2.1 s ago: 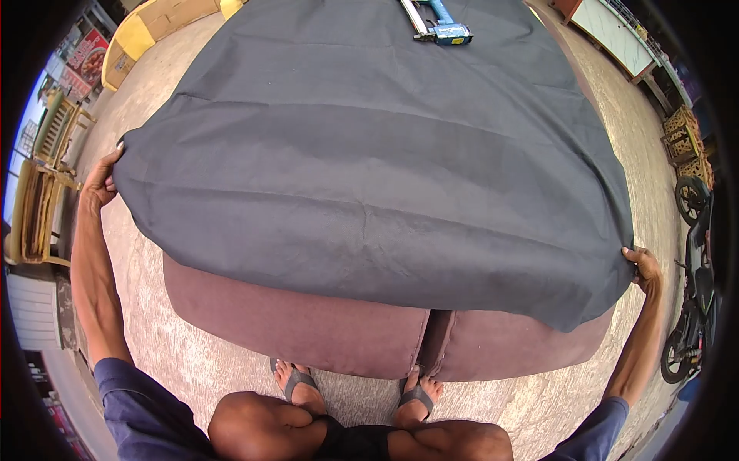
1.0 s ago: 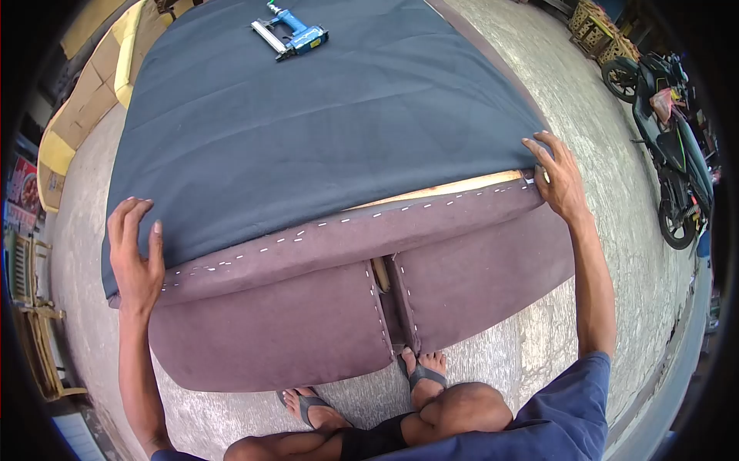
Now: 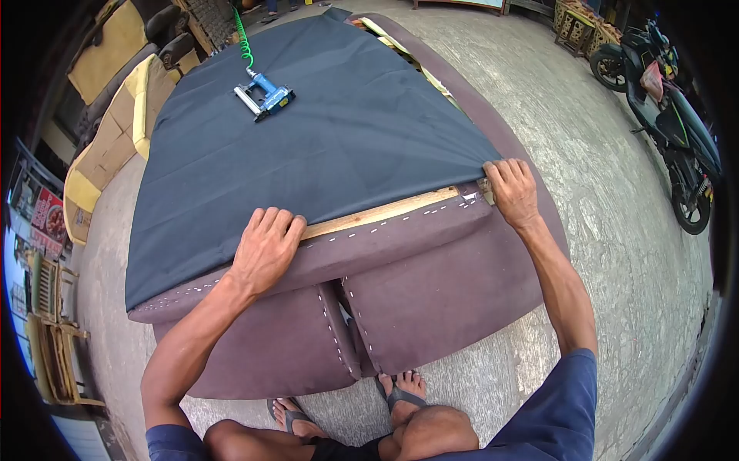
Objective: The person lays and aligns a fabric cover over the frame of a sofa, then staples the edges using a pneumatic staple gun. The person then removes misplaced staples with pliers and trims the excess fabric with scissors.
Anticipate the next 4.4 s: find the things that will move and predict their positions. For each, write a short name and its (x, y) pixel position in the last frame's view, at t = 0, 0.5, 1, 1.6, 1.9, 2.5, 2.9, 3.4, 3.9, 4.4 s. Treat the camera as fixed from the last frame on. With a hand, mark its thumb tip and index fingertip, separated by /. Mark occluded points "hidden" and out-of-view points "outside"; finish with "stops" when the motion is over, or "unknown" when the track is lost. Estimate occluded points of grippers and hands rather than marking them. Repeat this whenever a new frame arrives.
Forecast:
dark grey fabric cover: (300, 141) (305, 148) (264, 157) (211, 187) (203, 191) (246, 154) (254, 153) (247, 159) stops
blue pneumatic staple gun: (266, 98) (266, 98) (266, 98) (266, 98) (265, 97) (491, 92) (451, 146) (457, 161) (460, 162) (447, 160)
left hand: (290, 235)/(298, 223) (290, 266)/(297, 254) (439, 240)/(441, 199) (446, 250)/(445, 223) (442, 244)/(439, 216) (445, 238)/(447, 214) (447, 240)/(449, 215) (412, 152)/(413, 154) (445, 108)/(438, 127) (354, 128)/(352, 144)
right hand: (492, 174)/(489, 164) (497, 202)/(486, 187) (498, 208)/(487, 192) (265, 84)/(273, 68) (258, 98)/(268, 93) (496, 109)/(492, 94) (443, 152)/(456, 146) (446, 161)/(459, 159) (440, 161)/(451, 163) (433, 158)/(446, 156)

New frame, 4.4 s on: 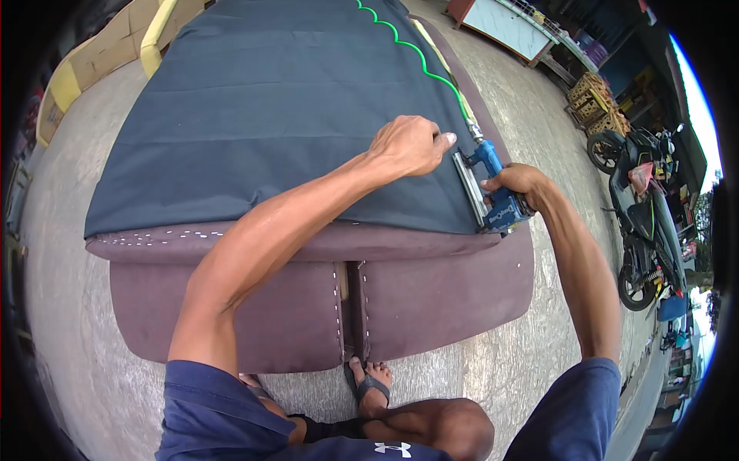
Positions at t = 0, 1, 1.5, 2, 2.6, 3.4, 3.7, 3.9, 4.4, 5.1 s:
dark grey fabric cover: (289, 113) (266, 117) (221, 85) (193, 92) (194, 93) (172, 99) (171, 106) (172, 107) stops
blue pneumatic staple gun: (490, 190) (481, 182) (116, 175) (97, 198) (111, 195) (125, 179) (117, 192) (112, 203) (118, 198) (135, 196)
left hand: (449, 137)/(429, 146) (89, 223)/(89, 234) (92, 222)/(92, 232) (97, 220)/(98, 229) (95, 221)/(98, 230) (79, 235)/(75, 236) (115, 243)/(116, 237) (112, 256)/(112, 247) (113, 258)/(112, 248) (125, 263)/(121, 249)
right hand: (481, 184)/(488, 186) (466, 161)/(472, 168) (100, 144)/(112, 151) (86, 178)/(87, 179) (100, 173)/(101, 174) (114, 157)/(119, 160) (107, 167)/(111, 170) (102, 176)/(105, 178) (110, 174)/(109, 179) (125, 172)/(127, 176)

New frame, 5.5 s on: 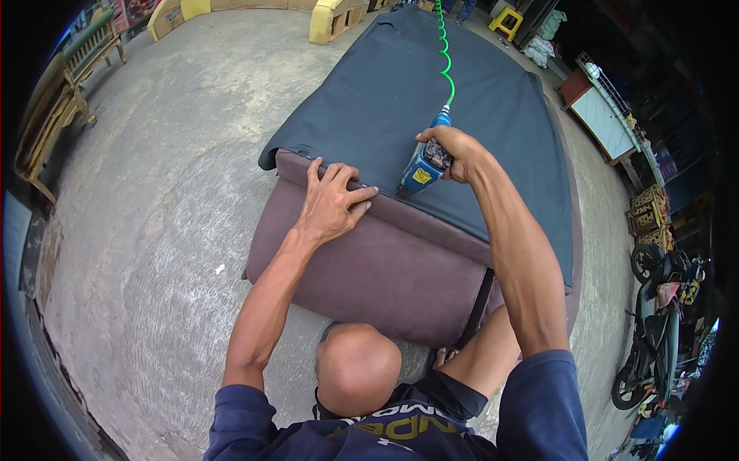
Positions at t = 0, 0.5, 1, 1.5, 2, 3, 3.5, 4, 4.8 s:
dark grey fabric cover: (433, 106) (435, 108) (435, 114) (441, 117) (451, 123) (449, 127) (458, 131) (463, 135) (471, 140)
blue pneumatic staple gun: (426, 161) (426, 164) (457, 180) (480, 191) (484, 194) (499, 206) (511, 214) (524, 221) (537, 232)
left hand: (366, 205)/(374, 193) (375, 210)/(382, 198) (398, 218)/(406, 206) (412, 226)/(423, 214) (434, 236)/(445, 225) (442, 242)/(454, 230) (451, 245)/(465, 234) (461, 251)/(476, 240) (467, 249)/(481, 240)
right hand: (421, 137)/(426, 141) (420, 139)/(423, 147) (449, 156)/(449, 161) (473, 168)/(474, 173) (477, 170)/(480, 176) (494, 186)/(495, 190) (506, 194)/(507, 196) (520, 204)/(521, 206) (537, 217)/(537, 218)

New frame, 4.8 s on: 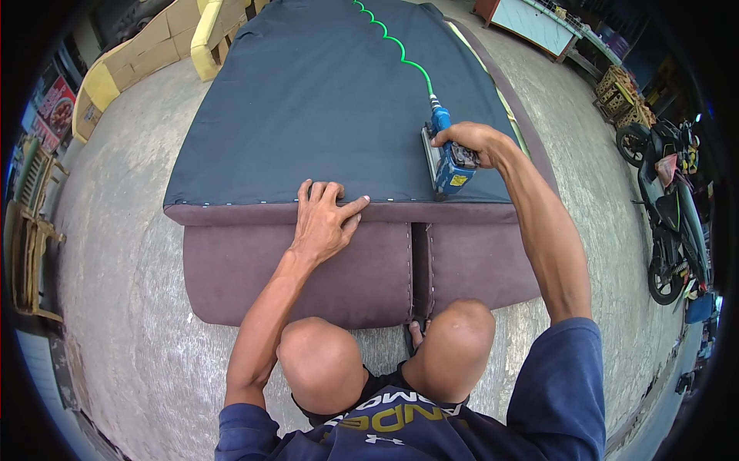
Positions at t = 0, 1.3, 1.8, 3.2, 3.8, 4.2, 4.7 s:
dark grey fabric cover: (335, 101) (341, 107) (348, 109) (354, 115) (346, 83) stops
blue pneumatic staple gun: (449, 159) (482, 162) (494, 163) (517, 169) (619, 110) (681, 125) (629, 64)
left hand: (355, 216)/(366, 201) (350, 217)/(365, 198) (350, 216)/(364, 198) (341, 219)/(355, 201) (646, 135)/(629, 135) (679, 112)/(680, 122) (622, 63)/(614, 68)
right hand: (437, 143)/(445, 143) (472, 150)/(477, 151) (486, 151)/(489, 153) (509, 156)/(512, 156) (626, 100)/(607, 111) (689, 131)/(678, 133) (637, 69)/(630, 72)

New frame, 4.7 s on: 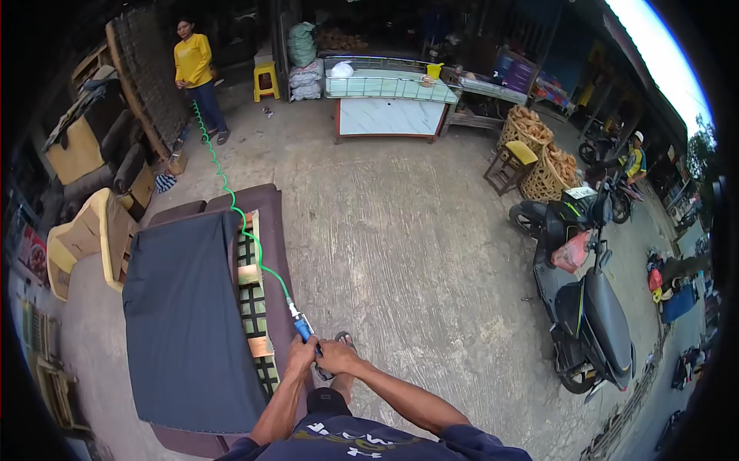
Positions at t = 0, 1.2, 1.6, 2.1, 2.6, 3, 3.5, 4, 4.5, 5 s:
dark grey fabric cover: (187, 325) (187, 325) (187, 325) (191, 240) (186, 232) (182, 234) (184, 231) (183, 215) (193, 229) (198, 229)
blue pneumatic staple gun: (312, 343) (265, 139) (222, 138) (212, 192) (211, 200) (211, 201) (211, 202) (210, 202) (208, 201) (211, 195)
left hand: (311, 336)/(307, 339) (247, 175)/(248, 181) (243, 177)/(246, 182) (224, 214)/(217, 218) (224, 215)/(220, 216) (225, 216)/(221, 218) (222, 216)/(221, 216) (210, 211)/(208, 209) (230, 212)/(227, 214) (231, 212)/(229, 213)
right hand: (314, 355)/(320, 346) (265, 123)/(261, 123) (222, 130)/(223, 128) (213, 189)/(214, 186) (213, 198)/(214, 196) (214, 199)/(214, 197) (213, 200)/(214, 197) (213, 199)/(212, 197) (207, 201)/(201, 202) (212, 194)/(211, 196)

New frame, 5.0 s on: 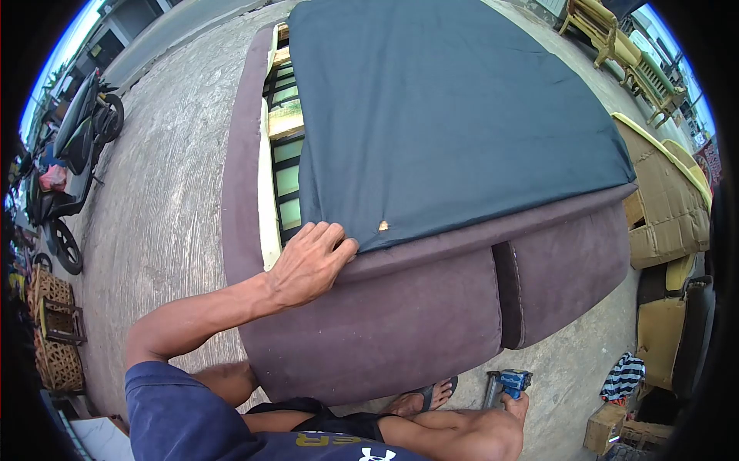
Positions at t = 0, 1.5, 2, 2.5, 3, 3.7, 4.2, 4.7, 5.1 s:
dark grey fabric cover: (433, 115) (435, 86) (443, 118) (444, 122) (438, 130) (446, 119) (444, 113) (442, 102) (450, 92)
blue pneumatic staple gun: (507, 386) (505, 386) (504, 387) (505, 387) (506, 386) (510, 402) stops
left hand: (343, 255)/(347, 247) (327, 202)/(334, 191) (319, 267)/(337, 251) (337, 240)/(342, 235) (334, 261)/(352, 254) (335, 265)/(355, 257) (329, 254)/(353, 247) (515, 212)/(508, 176) (513, 197)/(525, 185)
right hand: (505, 391)/(508, 388) (506, 384)/(509, 377) (505, 383)/(516, 377) (510, 387)/(522, 378) (504, 395)/(520, 384) (588, 315)/(598, 300) (573, 218)/(569, 188) (563, 215)/(555, 192) (574, 191)/(571, 190)

